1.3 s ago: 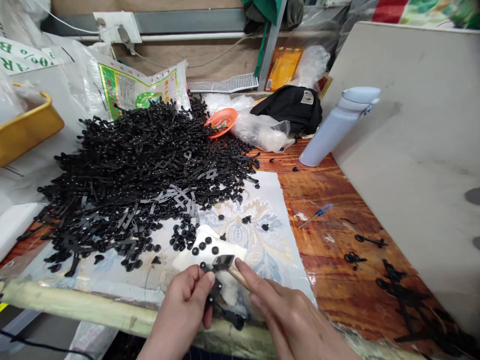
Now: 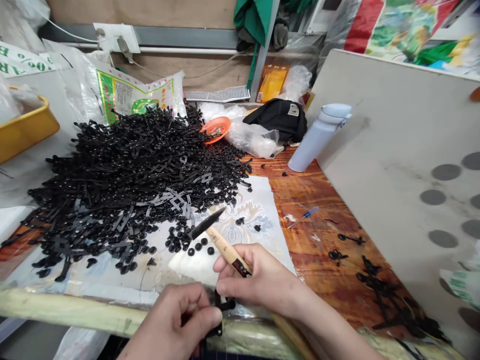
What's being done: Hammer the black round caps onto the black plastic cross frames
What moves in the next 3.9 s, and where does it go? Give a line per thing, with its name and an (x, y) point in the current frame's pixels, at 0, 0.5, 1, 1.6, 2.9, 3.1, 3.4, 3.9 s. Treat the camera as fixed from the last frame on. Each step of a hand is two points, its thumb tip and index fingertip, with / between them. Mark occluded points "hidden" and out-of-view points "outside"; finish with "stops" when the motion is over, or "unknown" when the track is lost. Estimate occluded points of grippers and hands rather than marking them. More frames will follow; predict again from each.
wooden-handled hammer: (229, 254) (244, 244) (249, 244) (234, 231) (277, 240) (278, 239) (267, 243) (214, 256)
black plastic cross frame: (217, 318) (224, 313) (220, 294) (190, 291) (190, 288) (190, 288) (191, 289) (187, 295)
right hand: (216, 288)/(216, 270) (228, 261)/(231, 254) (231, 257)/(243, 261) (225, 256)/(229, 254) (258, 254)/(259, 269) (261, 257)/(259, 274) (255, 270)/(238, 244) (245, 287)/(223, 255)

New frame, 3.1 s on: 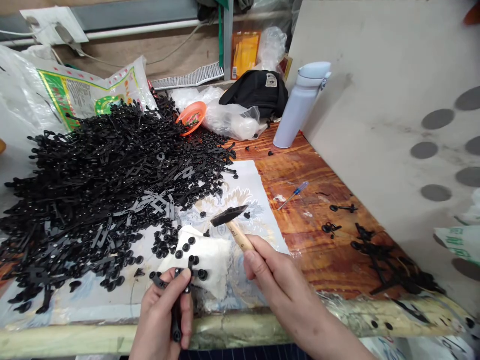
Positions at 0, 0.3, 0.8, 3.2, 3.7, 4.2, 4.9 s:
wooden-handled hammer: (243, 242) (230, 252) (195, 273) (250, 185) stops
handful of black round caps: hidden hidden hidden (197, 201) (198, 255) (197, 264) (194, 266)
right hand: (246, 252)/(247, 270) (241, 268)/(221, 242) (234, 286)/(206, 257) (193, 195)/(197, 197) (187, 264)/(188, 254) (216, 252)/(209, 254) (207, 260)/(199, 264)

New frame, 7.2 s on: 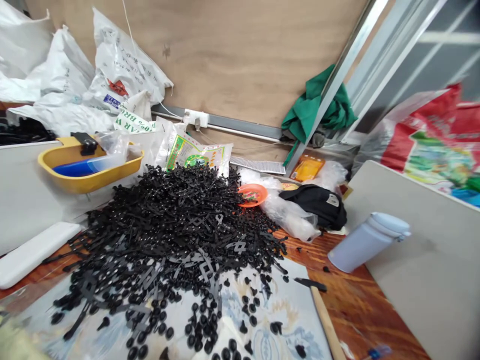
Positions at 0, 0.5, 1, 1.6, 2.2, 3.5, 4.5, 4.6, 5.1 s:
wooden-handled hammer: (324, 317) (324, 317) (324, 317) (324, 317) (324, 317) outside outside outside outside
black plastic cross frame: hidden hidden (244, 239) outside outside outside outside outside outside

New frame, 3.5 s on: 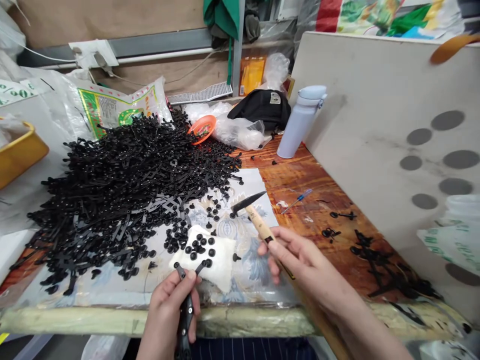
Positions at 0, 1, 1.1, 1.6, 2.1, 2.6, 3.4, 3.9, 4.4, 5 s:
wooden-handled hammer: (267, 236) (279, 238) (279, 237) (230, 269) (235, 261) (244, 248) (232, 234) (254, 245) (252, 245) (236, 257)
black plastic cross frame: (186, 303) (192, 299) (192, 297) (193, 301) (193, 300) (187, 303) (204, 291) (205, 280) (207, 282) (206, 285)
left hand: (197, 265)/(200, 283) (203, 261)/(203, 278) (204, 262)/(204, 279) (203, 264)/(200, 285) (203, 265)/(200, 285) (201, 274)/(193, 292) (204, 281)/(189, 309) (208, 272)/(194, 293) (213, 270)/(196, 294) (209, 272)/(195, 293)
right hand: (266, 242)/(265, 250) (271, 238)/(266, 238) (271, 236)/(266, 239) (256, 288)/(231, 256) (254, 284)/(232, 247) (244, 262)/(231, 253) (242, 242)/(241, 260) (261, 255)/(264, 276) (262, 258)/(254, 270) (260, 278)/(234, 247)

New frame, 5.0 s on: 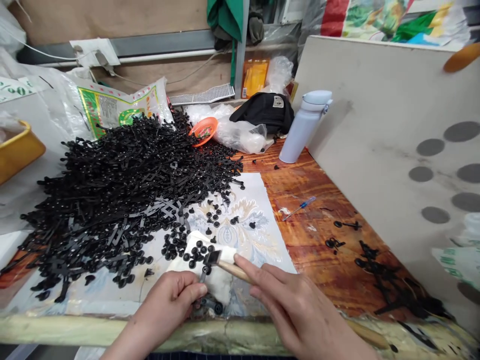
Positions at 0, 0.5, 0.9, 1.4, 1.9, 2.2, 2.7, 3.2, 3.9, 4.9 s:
wooden-handled hammer: (237, 271) (229, 275) (234, 269) (239, 270) (241, 277) (230, 280) (211, 246) (240, 246) (244, 261) (252, 274)
black plastic cross frame: (204, 297) (203, 297) (202, 296) (198, 307) (202, 290) (190, 305) (187, 301) (201, 296) (209, 292) (206, 296)
left hand: (208, 282)/(192, 306) (210, 284)/(191, 304) (207, 285)/(189, 303) (178, 296)/(149, 259) (190, 293)/(200, 285) (192, 293)/(194, 315) (186, 286)/(176, 320) (198, 281)/(190, 312) (210, 275)/(199, 303) (208, 276)/(195, 305)
right hand: (261, 292)/(234, 258) (258, 293)/(233, 258) (248, 288)/(232, 259) (221, 305)/(230, 299) (219, 307)/(231, 306) (218, 305)/(223, 300) (215, 265)/(211, 268) (245, 254)/(248, 277) (256, 273)/(242, 267) (270, 299)/(247, 257)

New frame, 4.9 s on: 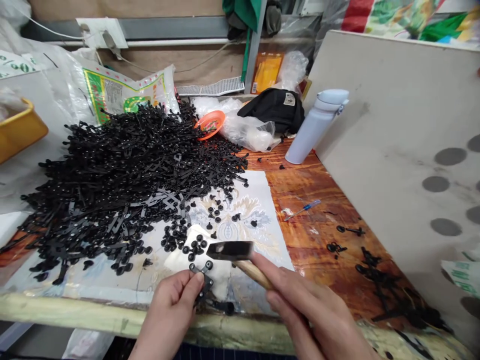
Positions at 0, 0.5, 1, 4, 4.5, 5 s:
wooden-handled hammer: (253, 273) (233, 274) (249, 264) (232, 250) (212, 226) (201, 251)
black plastic cross frame: (204, 290) (204, 289) (203, 288) (195, 317) (176, 295) (174, 290)
right hand: (271, 299)/(251, 255) (261, 297)/(238, 260) (266, 288)/(250, 251) (205, 279)/(217, 260) (210, 246)/(208, 242) (207, 267)/(211, 275)

